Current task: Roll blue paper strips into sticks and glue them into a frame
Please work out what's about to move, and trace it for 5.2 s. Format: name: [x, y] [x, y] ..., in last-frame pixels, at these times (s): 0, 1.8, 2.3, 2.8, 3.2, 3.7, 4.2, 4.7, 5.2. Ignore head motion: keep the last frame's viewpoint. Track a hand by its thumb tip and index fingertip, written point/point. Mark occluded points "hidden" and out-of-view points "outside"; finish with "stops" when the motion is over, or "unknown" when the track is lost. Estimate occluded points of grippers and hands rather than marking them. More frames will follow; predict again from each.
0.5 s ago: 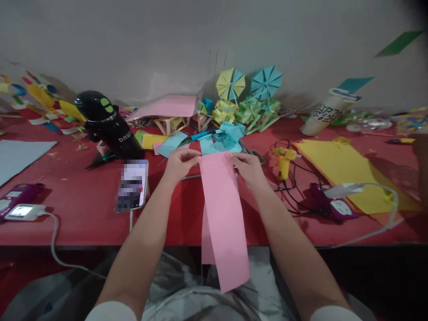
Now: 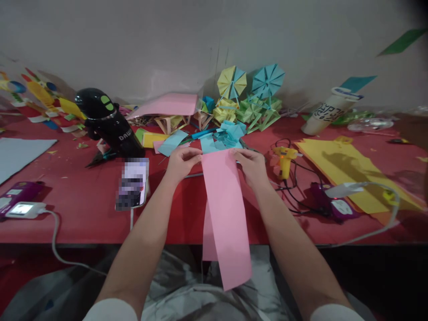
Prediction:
folded pink paper sheet: [226, 213] [224, 207] [226, 199] [222, 188] [222, 187] [222, 179] [220, 175] [214, 167] [210, 159]
left hand: [204, 156]/[203, 154] [200, 152]/[198, 149] [194, 149]/[193, 146] [188, 147]/[187, 144] [188, 146]/[186, 143] [202, 149]/[201, 154] [206, 157]/[203, 158] [202, 152]/[198, 153] [195, 147]/[193, 147]
right hand: [229, 151]/[230, 153] [223, 157]/[227, 166] [223, 157]/[230, 168] [222, 161]/[224, 165] [222, 160]/[224, 165] [226, 154]/[228, 160] [228, 151]/[228, 158] [224, 155]/[231, 167] [223, 156]/[231, 167]

